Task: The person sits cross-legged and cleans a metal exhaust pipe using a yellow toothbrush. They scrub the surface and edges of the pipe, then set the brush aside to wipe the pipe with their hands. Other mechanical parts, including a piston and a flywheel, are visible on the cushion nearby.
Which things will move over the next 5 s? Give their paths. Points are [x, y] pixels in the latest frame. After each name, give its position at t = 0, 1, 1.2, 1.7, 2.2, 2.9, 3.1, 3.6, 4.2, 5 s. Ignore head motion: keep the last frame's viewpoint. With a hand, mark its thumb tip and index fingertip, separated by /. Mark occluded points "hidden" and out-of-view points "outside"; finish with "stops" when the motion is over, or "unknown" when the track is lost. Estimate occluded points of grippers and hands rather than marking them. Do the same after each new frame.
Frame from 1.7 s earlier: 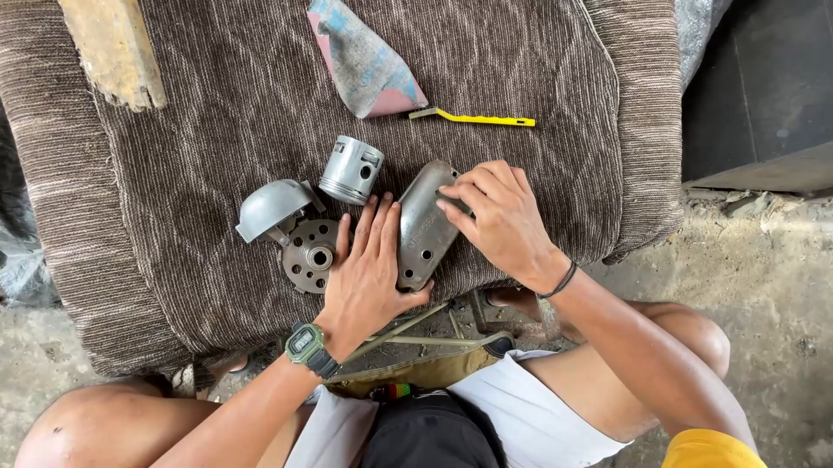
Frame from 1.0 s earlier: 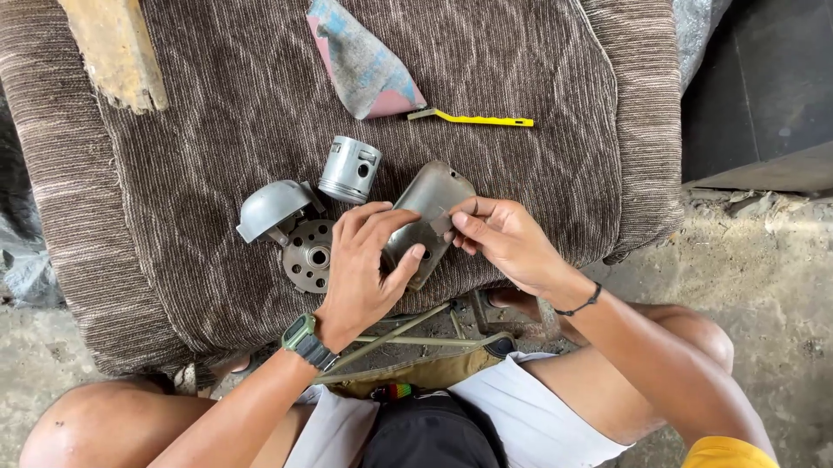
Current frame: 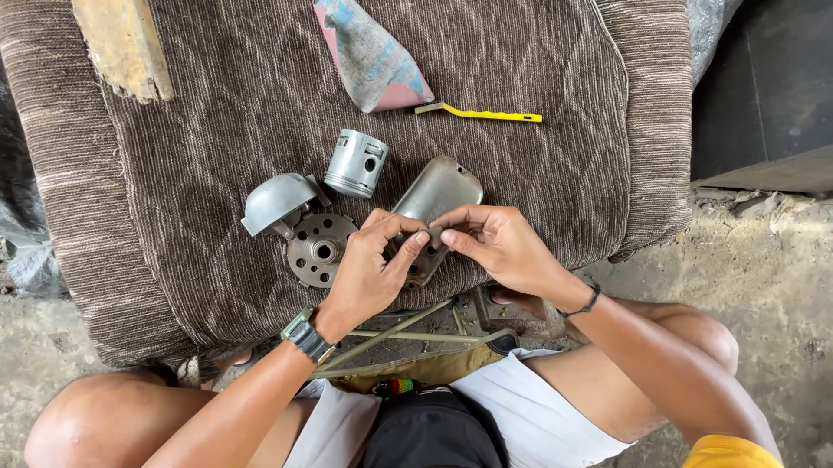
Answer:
yellow-handled brush: [480, 114] [480, 114] [480, 114] [484, 134] [478, 215] [467, 226] [468, 222] [462, 225] [463, 221] [464, 215]
small gray sandpaper scrap: [433, 234] [434, 227] [420, 227] [412, 229] [418, 228] stops
left hand: [420, 230]/[428, 240] [423, 225]/[430, 226] [413, 219]/[424, 229] [406, 225]/[417, 237] [418, 236]/[408, 230] [408, 258]/[410, 234] [409, 258]/[412, 236] [407, 259]/[409, 239] stops
right hand: [443, 236]/[429, 229] [442, 224]/[435, 219] [480, 151]/[470, 135] [504, 147]/[494, 140] [485, 211]/[493, 211] [479, 230]/[484, 225] [482, 228]/[489, 228] [477, 229]/[485, 232] [480, 226]/[486, 229] [475, 223]/[483, 224]

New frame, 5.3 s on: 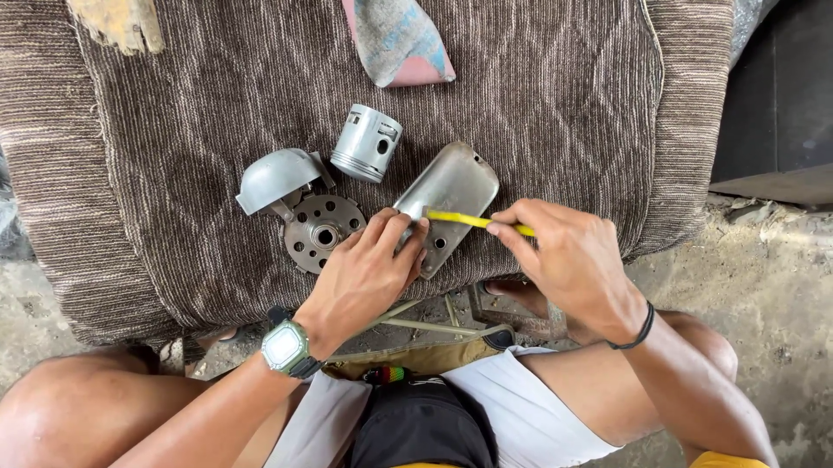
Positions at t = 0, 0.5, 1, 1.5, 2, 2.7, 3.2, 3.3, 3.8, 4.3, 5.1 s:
left hand: [422, 255]/[421, 237] [422, 253]/[423, 236] [420, 253]/[420, 236] [417, 254]/[420, 233] [410, 261]/[419, 233] [393, 262]/[423, 227] [394, 262]/[425, 225] [392, 263]/[423, 224] [401, 263]/[423, 226] [405, 264]/[422, 224] [416, 268]/[425, 228]
right hand: [495, 224]/[500, 226] [496, 223]/[505, 226] [503, 219]/[511, 223] [495, 225]/[498, 225] [488, 234]/[485, 236] [490, 238]/[477, 234] [495, 236]/[482, 232] [496, 233]/[483, 231] [494, 230]/[487, 232] [501, 224]/[492, 224] [492, 231]/[479, 231]

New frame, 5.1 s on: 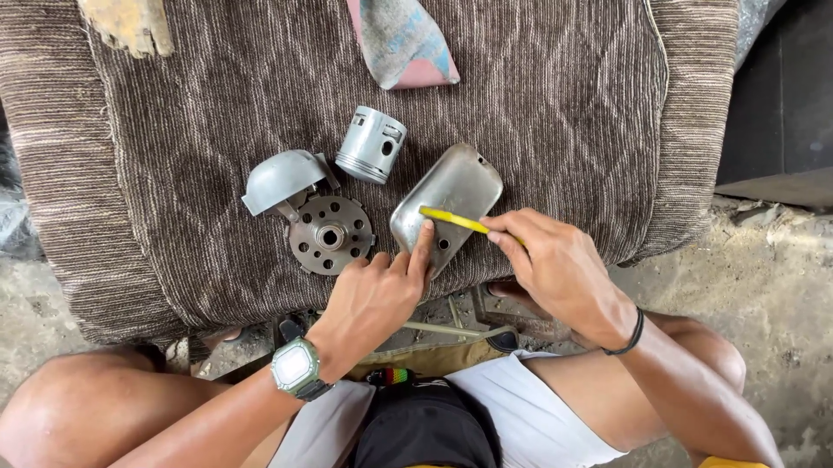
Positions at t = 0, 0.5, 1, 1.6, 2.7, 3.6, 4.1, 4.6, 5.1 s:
yellow-handled brush: [475, 226] [478, 222] [483, 214] [478, 230] [482, 218] [481, 212] [484, 205] [470, 212] [539, 151]
left hand: [418, 270]/[427, 229] [418, 273]/[426, 228] [417, 274]/[425, 226] [418, 273]/[427, 227] [415, 275]/[425, 226] [413, 275]/[427, 224] [410, 274]/[426, 224] [412, 272]/[427, 225] [400, 275]/[433, 225]
right hand: [493, 232]/[481, 233] [495, 232]/[486, 229] [500, 230]/[495, 227] [495, 237]/[487, 236] [502, 221]/[494, 223] [499, 213]/[491, 213] [500, 206]/[491, 209] [483, 216]/[474, 218] [552, 160]/[545, 147]

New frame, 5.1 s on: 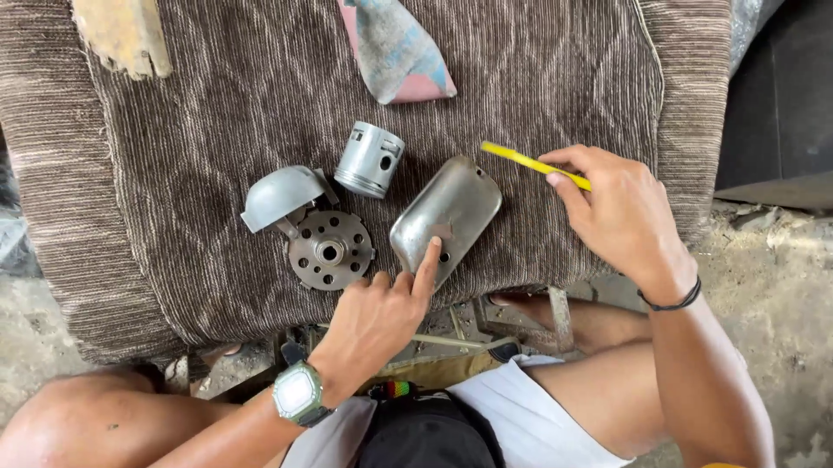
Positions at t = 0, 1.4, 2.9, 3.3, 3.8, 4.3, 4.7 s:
small gray sandpaper scrap: [441, 233] [479, 205] hidden hidden hidden hidden hidden
left hand: [402, 291]/[434, 240] [451, 295]/[409, 213] [447, 298]/[414, 206] stops
right hand: [552, 175]/[545, 162] [483, 217]/[482, 197] [460, 278]/[449, 235] [464, 266]/[453, 218] [449, 276]/[434, 229] [453, 270]/[434, 227] [464, 254]/[446, 216]

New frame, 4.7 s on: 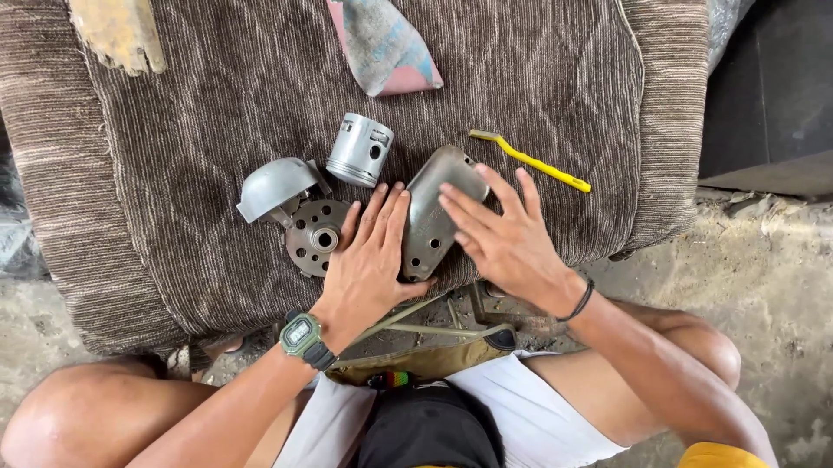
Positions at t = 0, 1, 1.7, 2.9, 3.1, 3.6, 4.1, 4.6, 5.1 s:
right hand: [454, 240]/[436, 204] [469, 228]/[459, 186] [459, 225]/[449, 187] [454, 227]/[445, 196] [443, 258]/[432, 223] [473, 232]/[467, 196] [468, 231]/[457, 199] [440, 261]/[427, 229] [468, 217]/[460, 180]

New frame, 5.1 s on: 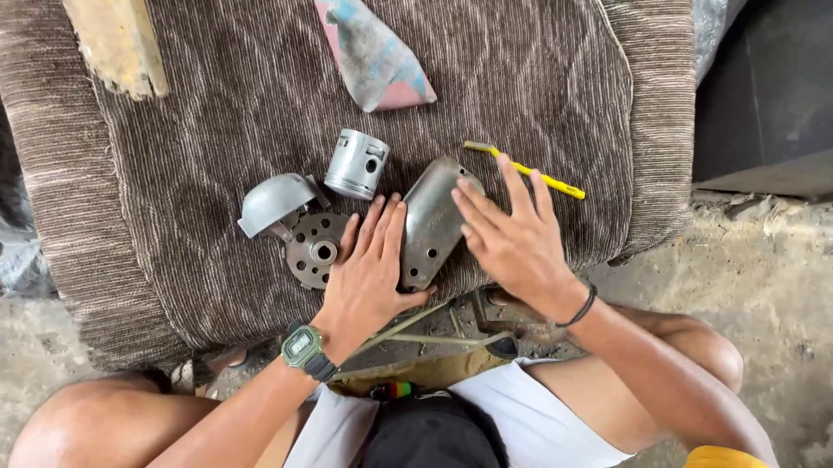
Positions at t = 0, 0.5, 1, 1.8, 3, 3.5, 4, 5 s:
right hand: [463, 226]/[454, 189] [429, 268]/[417, 240] [448, 233]/[442, 204] [421, 283]/[408, 255] [448, 246]/[440, 212] [438, 252]/[428, 225] [441, 249]/[432, 219] [426, 279]/[411, 246]

